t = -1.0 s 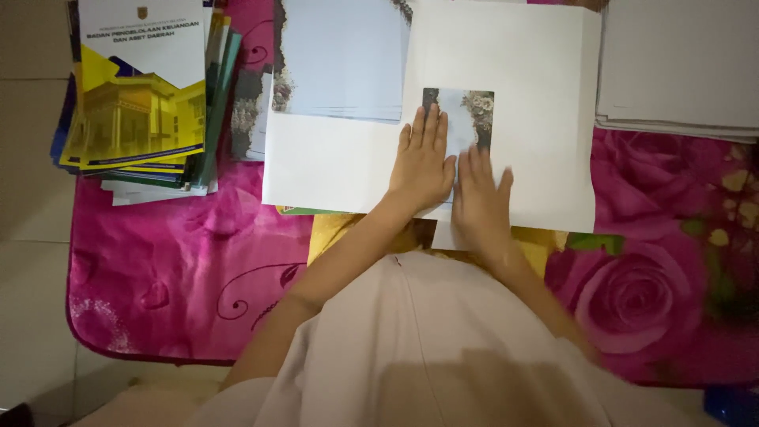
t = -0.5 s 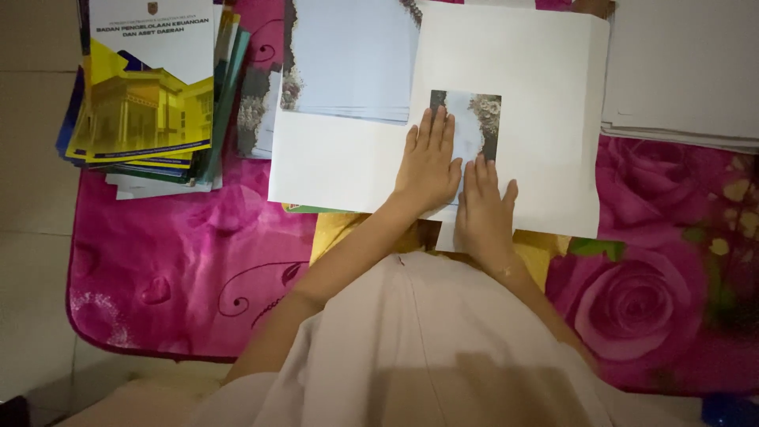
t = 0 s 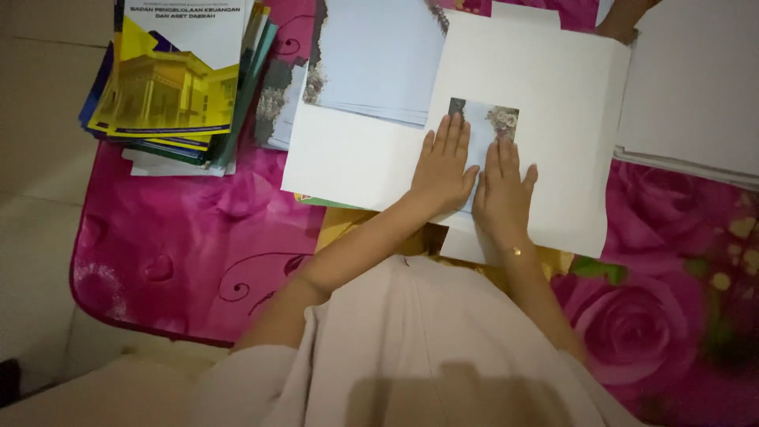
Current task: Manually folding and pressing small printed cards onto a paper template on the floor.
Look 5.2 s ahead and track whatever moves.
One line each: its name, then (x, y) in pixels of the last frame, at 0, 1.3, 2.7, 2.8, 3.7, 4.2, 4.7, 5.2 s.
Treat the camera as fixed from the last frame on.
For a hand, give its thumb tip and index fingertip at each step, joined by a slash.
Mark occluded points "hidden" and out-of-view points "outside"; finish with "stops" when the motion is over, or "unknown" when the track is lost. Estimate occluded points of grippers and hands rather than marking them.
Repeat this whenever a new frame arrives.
left hand: (475, 165)/(465, 125) (475, 157)/(463, 118) (465, 188)/(458, 147) (462, 206)/(456, 167) (475, 143)/(465, 107) (478, 138)/(469, 101) (475, 144)/(468, 107) (467, 175)/(459, 136)

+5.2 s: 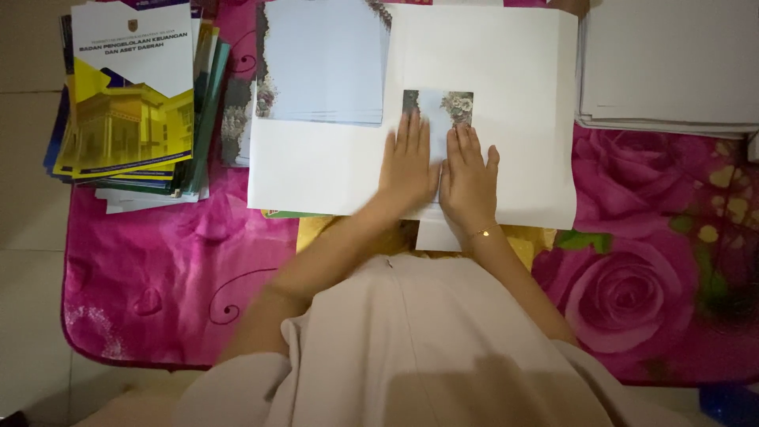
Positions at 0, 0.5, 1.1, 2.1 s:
left hand: (438, 160)/(424, 123) (437, 189)/(422, 150) (435, 174)/(424, 136) (436, 190)/(431, 150)

